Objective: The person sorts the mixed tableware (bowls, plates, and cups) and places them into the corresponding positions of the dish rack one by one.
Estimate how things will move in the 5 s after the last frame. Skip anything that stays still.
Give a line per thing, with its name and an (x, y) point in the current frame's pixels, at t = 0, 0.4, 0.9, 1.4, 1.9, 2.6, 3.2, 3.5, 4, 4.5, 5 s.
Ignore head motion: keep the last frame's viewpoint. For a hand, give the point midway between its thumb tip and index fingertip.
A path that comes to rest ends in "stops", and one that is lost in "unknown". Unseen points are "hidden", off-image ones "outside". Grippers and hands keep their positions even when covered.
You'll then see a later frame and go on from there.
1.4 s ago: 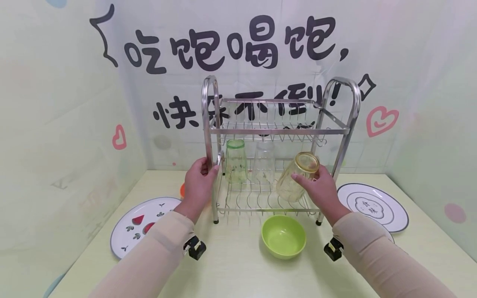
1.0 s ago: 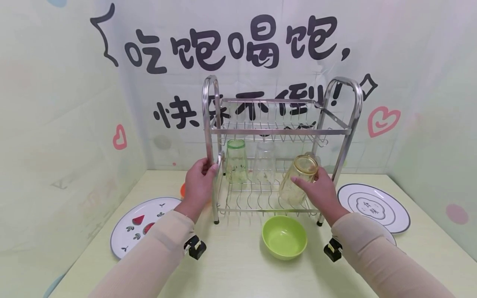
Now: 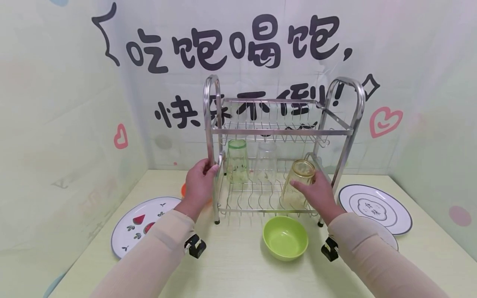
amber transparent cup: (297, 184) (297, 183) (297, 183) (291, 184) (279, 188) (278, 188) (277, 188) (278, 188) (282, 182) (288, 177) (296, 178)
right hand: (292, 176) (290, 175) (293, 178) (292, 184) (282, 191) (280, 191) (278, 192) (279, 191) (282, 188) (285, 183) (290, 180)

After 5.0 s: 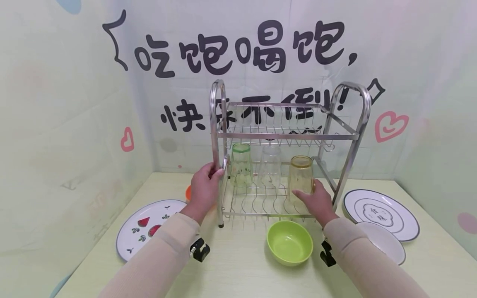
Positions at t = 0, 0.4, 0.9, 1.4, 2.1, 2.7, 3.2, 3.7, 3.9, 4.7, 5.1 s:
amber transparent cup: (300, 181) (300, 182) (301, 182) (301, 182) (301, 181) (301, 176) (301, 173) (300, 171) (300, 170) (298, 167) (297, 166)
right hand: (295, 184) (295, 185) (293, 186) (293, 184) (295, 179) (296, 175) (295, 174) (296, 173) (295, 175) (295, 171) (294, 169)

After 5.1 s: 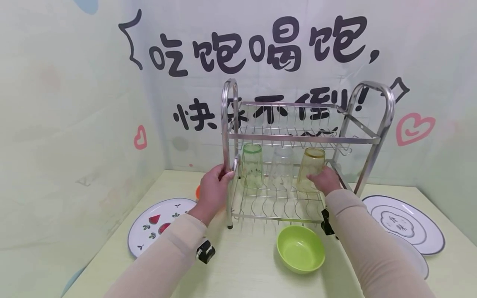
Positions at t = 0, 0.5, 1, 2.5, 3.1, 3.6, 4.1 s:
left hand: (227, 171) (228, 172) (227, 172) (224, 173) (211, 183) (198, 186) (194, 189)
right hand: (307, 171) (307, 171) (307, 170) (311, 173) (309, 184) (305, 200) (300, 216)

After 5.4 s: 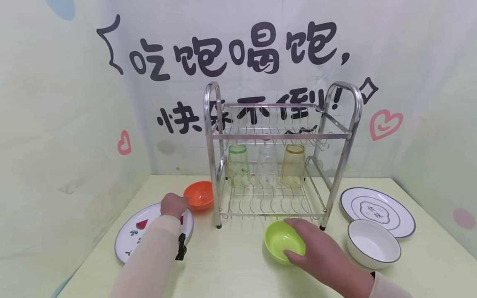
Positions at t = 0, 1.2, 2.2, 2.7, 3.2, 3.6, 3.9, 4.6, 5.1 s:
small orange bowl: (200, 196) (201, 195) (205, 197) (200, 192) (193, 201) (186, 208) (188, 217) (211, 234) (228, 244)
right hand: (278, 235) (280, 241) (282, 242) (282, 240) (282, 239) (280, 238) (278, 237) (273, 233) (256, 237)

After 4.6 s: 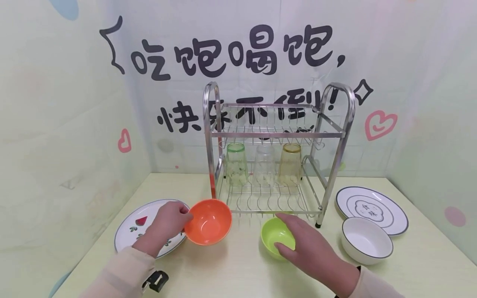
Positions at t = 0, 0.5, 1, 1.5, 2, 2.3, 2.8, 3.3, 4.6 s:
small orange bowl: (208, 223) (224, 230) (237, 228) (243, 226) (244, 226) (246, 223) (246, 217) (241, 208) (239, 184)
left hand: (184, 218) (200, 222) (213, 221) (218, 221) (219, 220) (220, 217) (220, 204) (207, 190) (210, 168)
right hand: (269, 229) (252, 232) (233, 244) (226, 249) (231, 251) (233, 247) (235, 238) (238, 225) (233, 182)

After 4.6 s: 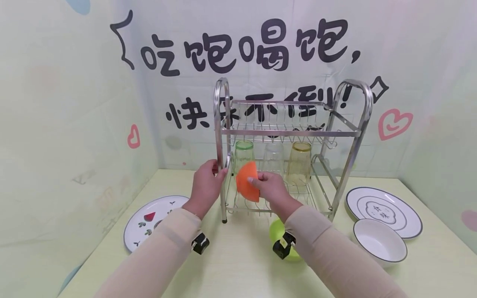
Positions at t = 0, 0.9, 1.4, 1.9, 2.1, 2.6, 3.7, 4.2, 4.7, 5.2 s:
small orange bowl: (248, 182) (241, 186) (239, 189) stops
left hand: (219, 166) (220, 170) (219, 170) (220, 171) (219, 171) (220, 171) (220, 172) (220, 172) (216, 176) (215, 189)
right hand: (242, 180) (235, 181) (233, 183) (232, 185) (232, 185) (231, 187) (232, 190) (242, 194) (250, 199) (268, 204)

